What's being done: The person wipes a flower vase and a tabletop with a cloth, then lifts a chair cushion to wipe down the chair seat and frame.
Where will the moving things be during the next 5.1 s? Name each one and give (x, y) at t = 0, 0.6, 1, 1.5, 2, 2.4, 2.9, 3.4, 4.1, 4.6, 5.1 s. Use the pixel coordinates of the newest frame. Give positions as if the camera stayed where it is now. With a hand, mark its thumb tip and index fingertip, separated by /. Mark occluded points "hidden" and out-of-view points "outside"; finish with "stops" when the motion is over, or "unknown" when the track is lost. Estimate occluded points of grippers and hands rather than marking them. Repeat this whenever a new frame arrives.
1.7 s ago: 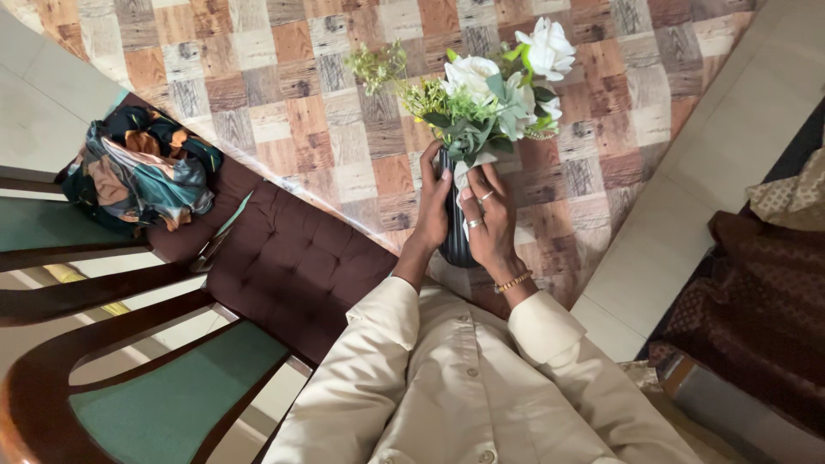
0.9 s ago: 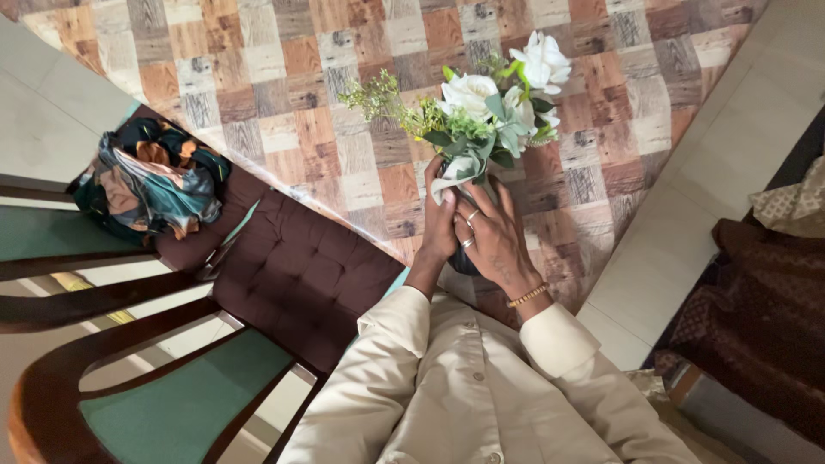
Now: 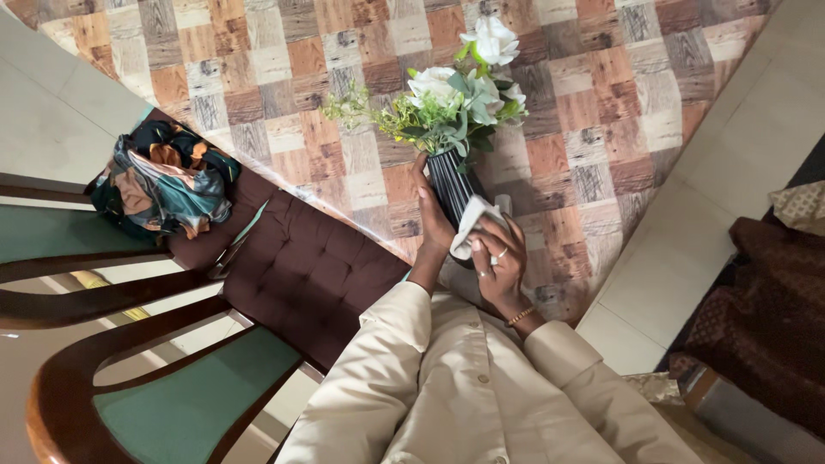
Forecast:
black ribbed vase with white flowers: (449, 173) (463, 174) (470, 174) (474, 178) (462, 175) (476, 187) (480, 188) (467, 189) (466, 195) (462, 194) (458, 200)
white cloth: (477, 222) (458, 179) (476, 210) (492, 246) (501, 211) (491, 206) (497, 220) (478, 201) (482, 196) (480, 201) (471, 175)
left hand: (420, 188)/(425, 152) (430, 205)/(434, 159) (428, 170)/(449, 142) (450, 162)/(448, 151) (442, 160)/(432, 147) (469, 166)/(464, 156) (466, 165)/(464, 152) (453, 168)/(444, 165) (466, 177)/(454, 165) (446, 175)/(453, 173) (440, 179)/(458, 189)
right hand: (475, 241)/(473, 232) (470, 202)/(450, 167) (486, 237)/(472, 227) (487, 273)/(478, 262) (504, 237)/(503, 211) (494, 196)/(496, 177) (504, 193)/(498, 186) (482, 211)/(483, 184) (475, 206)/(489, 174) (485, 198)/(488, 179) (472, 195)/(471, 168)

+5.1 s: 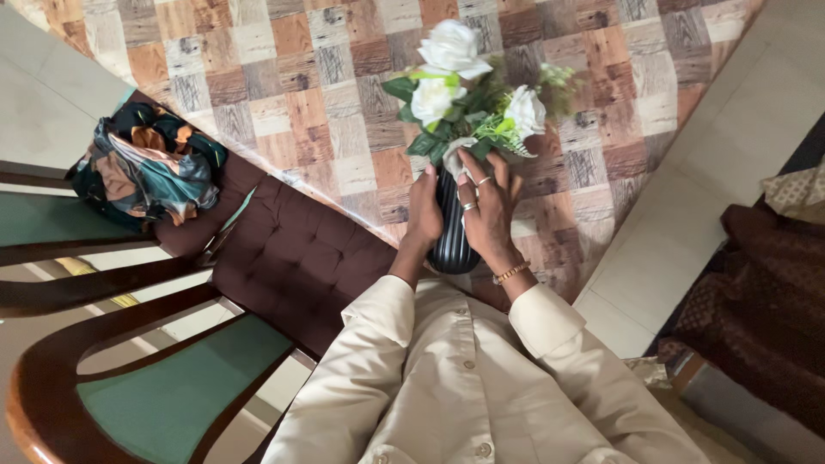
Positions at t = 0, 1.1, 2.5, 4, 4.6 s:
black ribbed vase with white flowers: (449, 186) (439, 167) (443, 162) (446, 171) (438, 166)
white cloth: (462, 160) (456, 230) (449, 196) (449, 182) (475, 230)
left hand: (430, 163)/(449, 174) (411, 169)/(415, 189) (421, 193)/(414, 176) (414, 182)/(430, 165) (419, 164)/(418, 152)
right hand: (462, 181)/(461, 152) (453, 243)/(461, 245) (447, 211)/(451, 182) (444, 214)/(433, 189) (466, 269)/(466, 261)

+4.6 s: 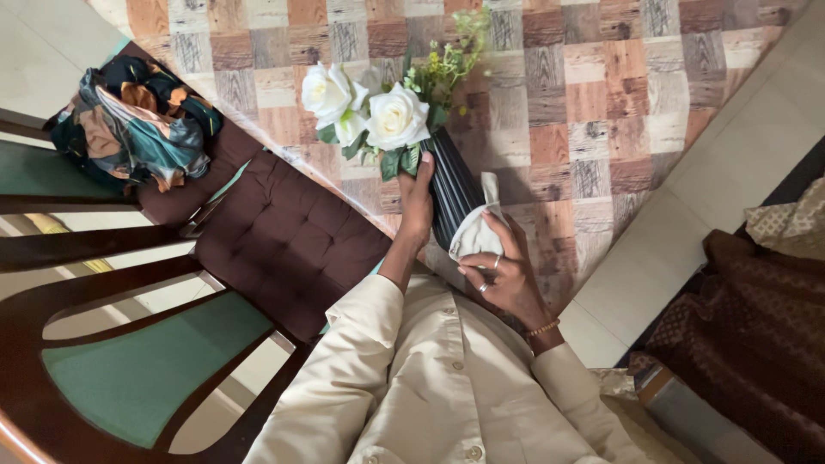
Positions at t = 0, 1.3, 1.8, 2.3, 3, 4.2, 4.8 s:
black ribbed vase with white flowers: (445, 161) (454, 174) (464, 173) (445, 172) (456, 175) (446, 159) (434, 153)
white cloth: (477, 229) (482, 205) (483, 178) (477, 224) (470, 192) (470, 221) (472, 223)
left hand: (426, 156)/(424, 144) (443, 178)/(434, 153) (456, 165)/(455, 151) (417, 163)/(418, 150) (436, 180)/(435, 163) (433, 168)/(423, 143) (434, 172)/(414, 141)
right hand: (463, 268)/(464, 260) (471, 221)/(488, 178) (462, 190)/(489, 147) (463, 247)/(480, 201) (457, 202)/(483, 162) (460, 241)/(472, 210) (460, 239)/(473, 210)

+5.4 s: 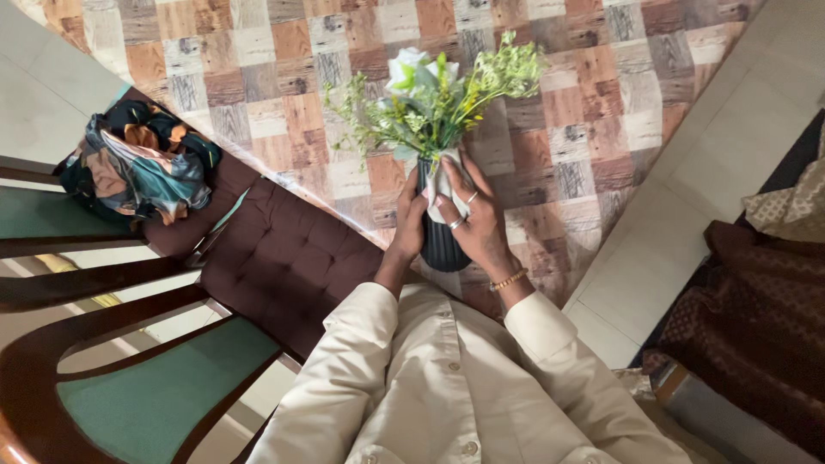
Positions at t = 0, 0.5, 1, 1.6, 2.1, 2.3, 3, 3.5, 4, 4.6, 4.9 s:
black ribbed vase with white flowers: (433, 178) (439, 176) (417, 158) (375, 29) (395, 29) (400, 8) (404, 23) stops
white cloth: (445, 188) (466, 229) (450, 210) (436, 194) (437, 192) (436, 192) (432, 201) (493, 202) (493, 209) (519, 198) (539, 199)
left hand: (424, 197)/(421, 168) (437, 191)/(419, 160) (424, 161)/(403, 140) (401, 43)/(371, 20) (417, 45)/(392, 42) (420, 21)/(408, 22) (409, 207)/(398, 171) (417, 219)/(406, 180) (407, 211)/(393, 180) (391, 169)/(384, 131) (388, 167)/(381, 130)
right hand: (441, 201)/(447, 161) (464, 243)/(464, 207) (459, 225)/(452, 202) (434, 222)/(431, 199) (436, 219)/(433, 194) (435, 220)/(433, 194) (434, 218)/(439, 196) (464, 230)/(484, 188) (464, 235)/(487, 199) (484, 191)/(519, 167) (518, 188)/(539, 168)

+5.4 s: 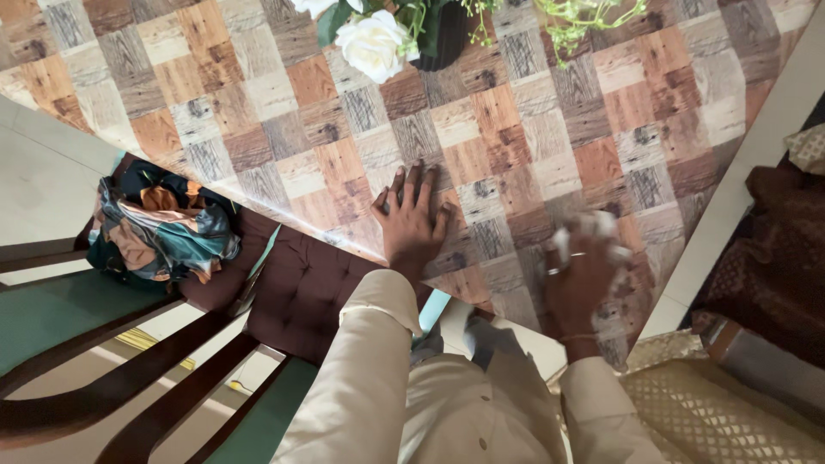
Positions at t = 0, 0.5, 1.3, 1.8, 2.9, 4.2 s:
white cloth: (589, 245) (567, 218) (552, 182) (566, 191) (517, 163) (554, 179)
right hand: (550, 238)/(567, 217) (542, 208)/(566, 183) (523, 178)/(537, 152) (545, 183)/(563, 156) (484, 167)/(494, 132) (529, 169)/(539, 142)

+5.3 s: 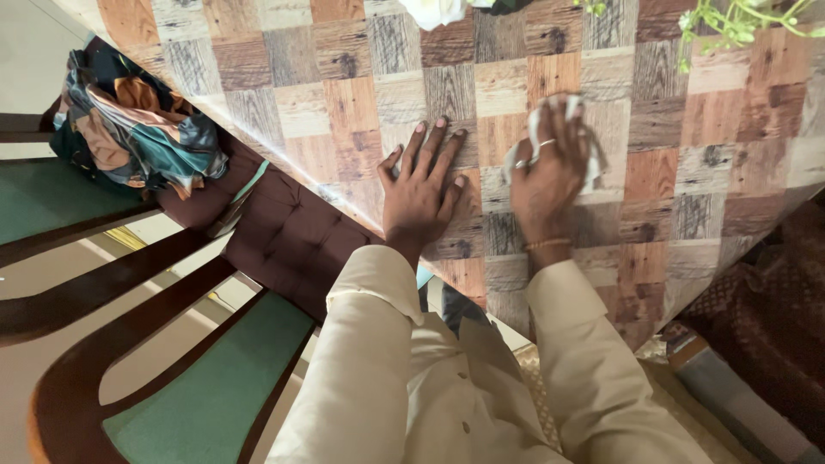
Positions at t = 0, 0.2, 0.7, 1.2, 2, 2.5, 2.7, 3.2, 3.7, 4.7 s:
white cloth: (557, 144) (538, 190) (571, 152) (587, 190) (584, 210) (535, 146) (532, 192) (607, 181) (595, 222) (613, 222)
right hand: (538, 131)/(549, 101) (505, 195)/(505, 167) (550, 136)/(565, 111) (571, 179)/(582, 146) (561, 200)/(565, 183) (499, 136)/(507, 114) (484, 201)/(483, 179) (594, 162)/(606, 141) (567, 208)/(569, 192) (591, 210)/(607, 188)

